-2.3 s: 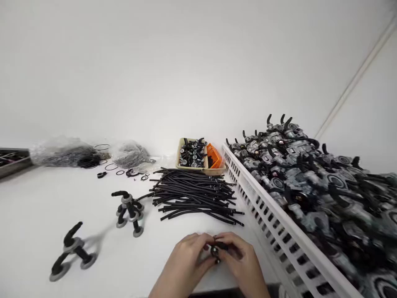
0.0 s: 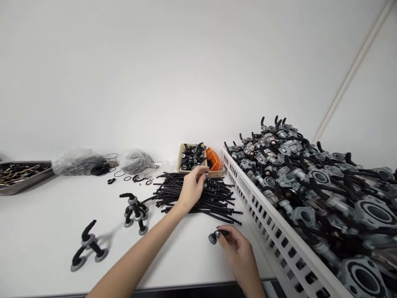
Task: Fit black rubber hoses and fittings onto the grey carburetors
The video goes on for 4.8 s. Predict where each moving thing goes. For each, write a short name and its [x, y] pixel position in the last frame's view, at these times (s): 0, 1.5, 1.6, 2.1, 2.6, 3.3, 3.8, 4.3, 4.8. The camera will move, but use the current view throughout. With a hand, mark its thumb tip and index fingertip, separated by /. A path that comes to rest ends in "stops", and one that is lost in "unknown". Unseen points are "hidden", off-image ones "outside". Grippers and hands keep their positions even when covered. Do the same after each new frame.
black rubber elbow fitting with grey cap: [217, 235] [223, 230] [223, 231] [222, 233] [222, 233] [222, 234] [221, 234] stops
black rubber elbow fitting with grey cap: [203, 175] [208, 231] [204, 234] [109, 233] [99, 208] [101, 210] [102, 210] [40, 250] [46, 262]
left hand: [205, 173]/[210, 169] [207, 235]/[209, 232] [204, 236]/[208, 236] [112, 239]/[112, 230] [97, 212]/[100, 204] [99, 215]/[103, 207] [101, 215]/[104, 207] [35, 244]/[50, 243] [77, 262]/[75, 240]
right hand: [218, 232]/[217, 230] [224, 229]/[227, 227] [224, 229]/[226, 227] [224, 230]/[226, 229] stops

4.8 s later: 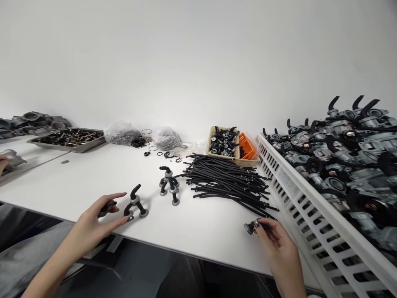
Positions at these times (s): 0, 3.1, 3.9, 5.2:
black rubber elbow fitting with grey cap: [253, 226] [150, 217] [162, 214] [171, 215]
black rubber elbow fitting with grey cap: [107, 207] [115, 209] [128, 187] [135, 220]
black rubber elbow fitting with grey cap: [134, 194] [134, 194] [142, 196] [157, 208]
left hand: [127, 213]/[124, 195] [130, 214]/[138, 201] [142, 190]/[147, 184] [153, 209]/[159, 207]
right hand: [256, 223]/[257, 221] [147, 217]/[149, 214] [159, 212]/[152, 213] [158, 210]/[157, 210]

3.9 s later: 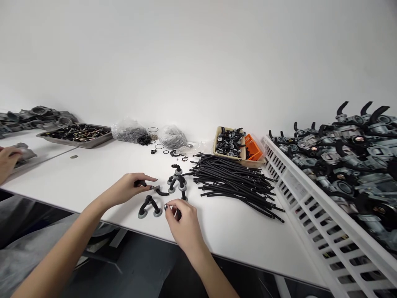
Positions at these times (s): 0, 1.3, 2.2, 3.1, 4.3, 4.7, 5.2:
black rubber elbow fitting with grey cap: [173, 210] [184, 211] [179, 211] stops
black rubber elbow fitting with grey cap: [139, 183] [149, 214] [131, 204] [134, 205] [131, 207] [130, 208] [150, 183]
black rubber elbow fitting with grey cap: [158, 191] [175, 203] [151, 193] [151, 193] [151, 193] [160, 200] [160, 197]
left hand: [153, 186]/[156, 181] [167, 204]/[171, 204] [151, 197]/[146, 193] [154, 198]/[148, 195] [153, 198]/[148, 196] [152, 198]/[148, 197] [161, 187]/[160, 188]

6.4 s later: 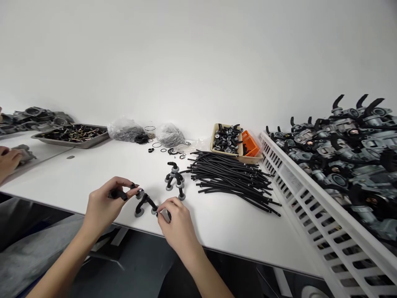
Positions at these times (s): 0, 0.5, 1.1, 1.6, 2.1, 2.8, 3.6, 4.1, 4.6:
black rubber elbow fitting with grey cap: [167, 214] [167, 216] [168, 215] [167, 214] [168, 214] [172, 209] [173, 208] [202, 215] [250, 206]
black rubber elbow fitting with grey cap: [118, 194] [124, 193] [130, 194] [130, 195] [119, 200] [115, 204] [144, 178] [191, 221] hidden
left hand: [137, 188]/[130, 188] [141, 187]/[135, 186] [146, 190]/[141, 189] [147, 191]/[142, 189] [140, 193]/[135, 185] [116, 206]/[114, 194] [143, 185]/[143, 179] [184, 223]/[189, 209] unknown
right hand: [162, 214]/[155, 212] [160, 215]/[151, 210] [160, 214]/[153, 209] [161, 214]/[153, 209] [161, 213]/[154, 209] [168, 206]/[161, 204] [168, 205]/[162, 202] [199, 211]/[193, 212] [249, 206]/[245, 201]

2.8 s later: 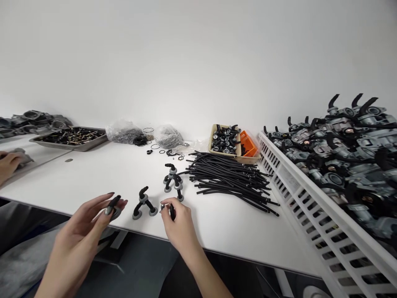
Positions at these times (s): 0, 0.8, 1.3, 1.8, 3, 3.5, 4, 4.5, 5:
black rubber elbow fitting with grey cap: [171, 210] [171, 209] [200, 216] [249, 206] [252, 207] [252, 205] [252, 204] [266, 199] [261, 206]
black rubber elbow fitting with grey cap: [113, 206] [142, 180] [189, 222] hidden hidden hidden hidden hidden hidden
grey metal carburetor: [20, 158] [20, 158] [20, 158] [20, 158] hidden [239, 216] [238, 212] [232, 212] [242, 212]
left hand: [113, 208]/[112, 196] [141, 187]/[140, 180] [181, 225]/[187, 211] unknown
right hand: [166, 207]/[159, 206] [167, 206]/[160, 204] [197, 212]/[191, 213] [247, 206]/[244, 201] [252, 207]/[247, 201] [254, 205]/[247, 198] [254, 205]/[249, 199] [267, 201]/[266, 197] [257, 207]/[255, 200]

